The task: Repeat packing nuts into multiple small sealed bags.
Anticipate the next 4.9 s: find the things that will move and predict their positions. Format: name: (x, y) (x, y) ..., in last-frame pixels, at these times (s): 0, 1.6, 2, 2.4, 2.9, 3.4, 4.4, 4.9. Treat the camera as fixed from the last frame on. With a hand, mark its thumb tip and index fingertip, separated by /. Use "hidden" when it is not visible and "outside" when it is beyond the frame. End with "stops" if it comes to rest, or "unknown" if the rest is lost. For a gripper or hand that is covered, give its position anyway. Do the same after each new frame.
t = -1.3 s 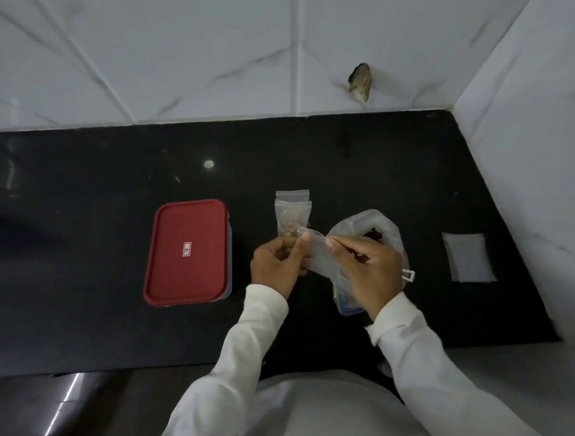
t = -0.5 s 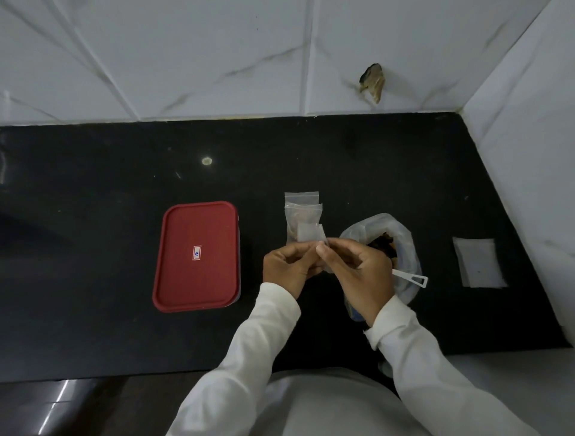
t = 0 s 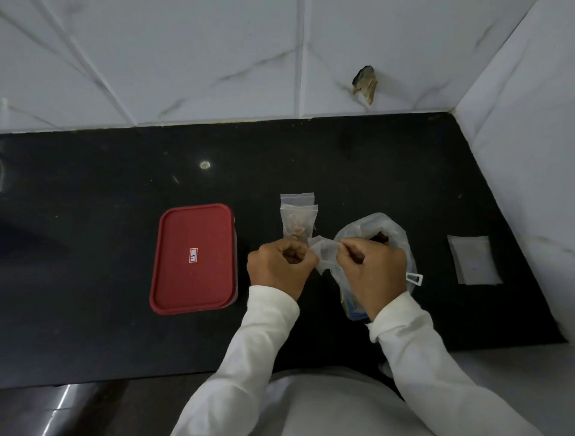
small clear zip bag: (323, 252) (328, 253) (331, 264) (323, 262) (320, 261) (332, 264) (339, 265) (337, 267)
white plastic measuring scoop: (411, 278) (411, 278) (411, 278) (411, 278) (411, 278) (413, 264) (392, 241) (395, 264)
right hand: (340, 245)/(340, 252) (345, 248)/(328, 246) unknown

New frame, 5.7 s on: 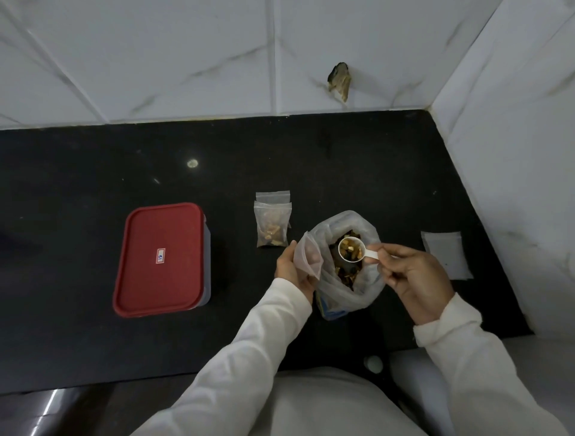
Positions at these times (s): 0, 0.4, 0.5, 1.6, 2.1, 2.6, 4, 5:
small clear zip bag: (308, 256) (308, 257) (307, 257) (308, 250) (309, 250) (302, 263) (301, 284) (311, 272)
white plastic measuring scoop: (365, 253) (331, 261) (328, 262) (297, 255) (354, 232) (363, 254) (368, 262) (372, 265)
left hand: (300, 243)/(309, 245) (300, 242)/(311, 245) (298, 244)/(308, 246) (304, 241)/(320, 243) (309, 242)/(320, 237) (300, 250)/(315, 250) (299, 260)/(315, 263) (304, 254)/(313, 251)
right hand: (378, 257)/(366, 250) (352, 256)/(342, 249) (354, 256)/(343, 249) (339, 267)/(325, 251) (381, 234)/(374, 222) (363, 257)/(359, 251) (375, 278)/(364, 265) (378, 267)/(367, 261)

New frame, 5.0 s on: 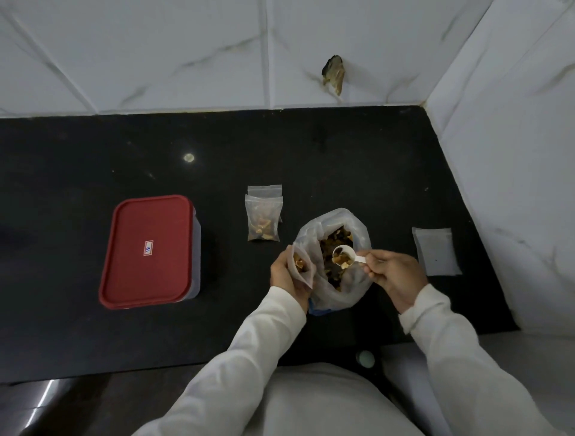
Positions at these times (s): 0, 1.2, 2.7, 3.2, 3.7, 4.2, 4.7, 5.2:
small clear zip bag: (301, 266) (299, 262) (298, 267) (298, 270) (298, 258) (296, 252) (295, 249) (294, 247)
white plastic measuring scoop: (356, 258) (310, 260) (356, 260) (336, 266) (358, 255) (325, 250) (304, 250) (301, 246)
right hand: (367, 262)/(356, 256) (326, 258)/(316, 251) (364, 259)/(356, 254) (340, 267)/(330, 264) (369, 264)/(360, 255) (338, 253)/(329, 244) (320, 256)/(311, 250) (320, 260)/(316, 256)

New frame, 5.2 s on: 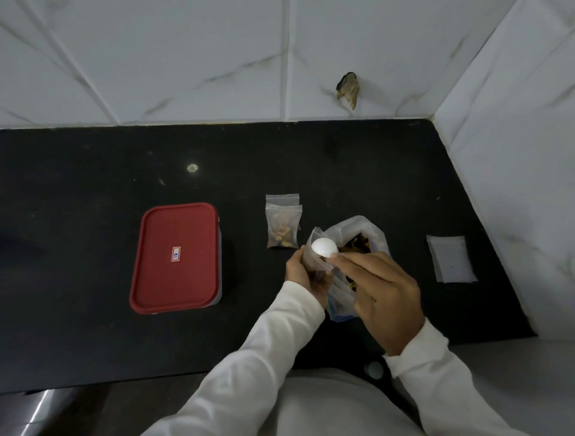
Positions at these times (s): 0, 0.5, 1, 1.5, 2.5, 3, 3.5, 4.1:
small clear zip bag: (315, 253) (312, 259) (309, 254) (301, 243) (306, 251) (303, 256) (299, 260) (293, 258)
white plastic measuring scoop: (331, 252) (370, 271) (364, 272) hidden hidden (376, 276) stops
left hand: (312, 247)/(325, 251) (307, 253)/(315, 254) (301, 249)/(311, 249) (269, 240)/(279, 246) (303, 231)/(304, 232) (303, 237)/(302, 235) (289, 236)/(296, 242) (280, 245)/(287, 247)
right hand: (350, 265)/(344, 262) (375, 268)/(370, 265) (367, 256)/(379, 248) (324, 244)/(323, 247) (323, 230)/(318, 234) (311, 237)/(308, 237) (311, 237)/(310, 244) (311, 236)/(304, 246)

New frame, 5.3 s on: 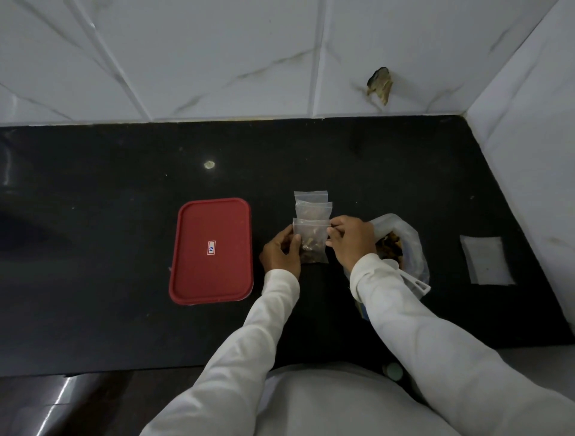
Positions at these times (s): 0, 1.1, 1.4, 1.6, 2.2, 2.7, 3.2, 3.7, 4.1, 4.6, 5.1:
small clear zip bag: (487, 261) (487, 261) (487, 255) (496, 253) (496, 256) (543, 264) (472, 264) (384, 239) (362, 233) (346, 245) (347, 241)
left hand: (297, 238)/(294, 225) (484, 264)/(481, 251) (483, 263)/(470, 256) (491, 257)/(488, 248) (488, 258)/(481, 245) (533, 253)/(528, 255) (467, 250)/(461, 249) (372, 245)/(367, 251) (341, 247)/(349, 247) (333, 244)/(337, 244) (345, 240)/(341, 238)
right hand: (331, 228)/(329, 223) (493, 272)/(498, 264) (472, 267)/(485, 272) (479, 266)/(481, 285) (522, 261)/(514, 263) (567, 279)/(549, 276) (511, 251)/(503, 248) (378, 262)/(382, 254) (350, 254)/(352, 244) (359, 245)/(359, 240) (345, 246)/(359, 225)

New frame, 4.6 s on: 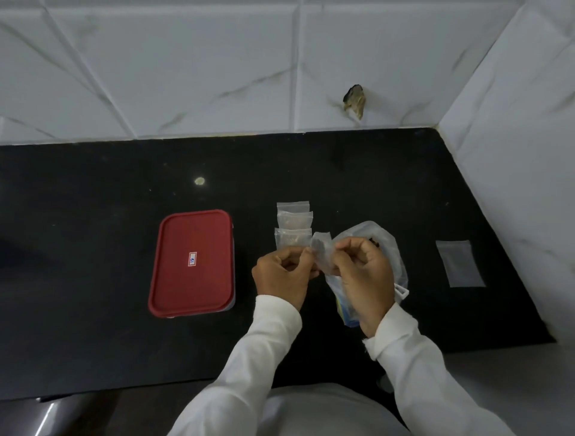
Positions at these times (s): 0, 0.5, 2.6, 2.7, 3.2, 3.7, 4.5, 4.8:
white plastic measuring scoop: (400, 290) (400, 290) (400, 290) (400, 290) (400, 290) (400, 290) (380, 262) (384, 251)
small clear zip bag: (323, 252) (323, 248) (305, 261) (307, 261) (313, 261) (310, 260) (324, 268) (323, 264)
left hand: (310, 251)/(314, 251) (322, 247)/(318, 245) (312, 249)/(320, 249) (311, 247)/(326, 249) (311, 253)/(326, 255) (305, 248)/(318, 245) (325, 254)/(338, 254) (324, 253)/(336, 251)
right hand: (335, 251)/(335, 246) (321, 252)/(334, 232) (306, 287)/(313, 245) (308, 293)/(311, 262) (317, 277)/(317, 273) (402, 259)/(402, 256) (381, 267)/(381, 258) (381, 258)/(385, 247)

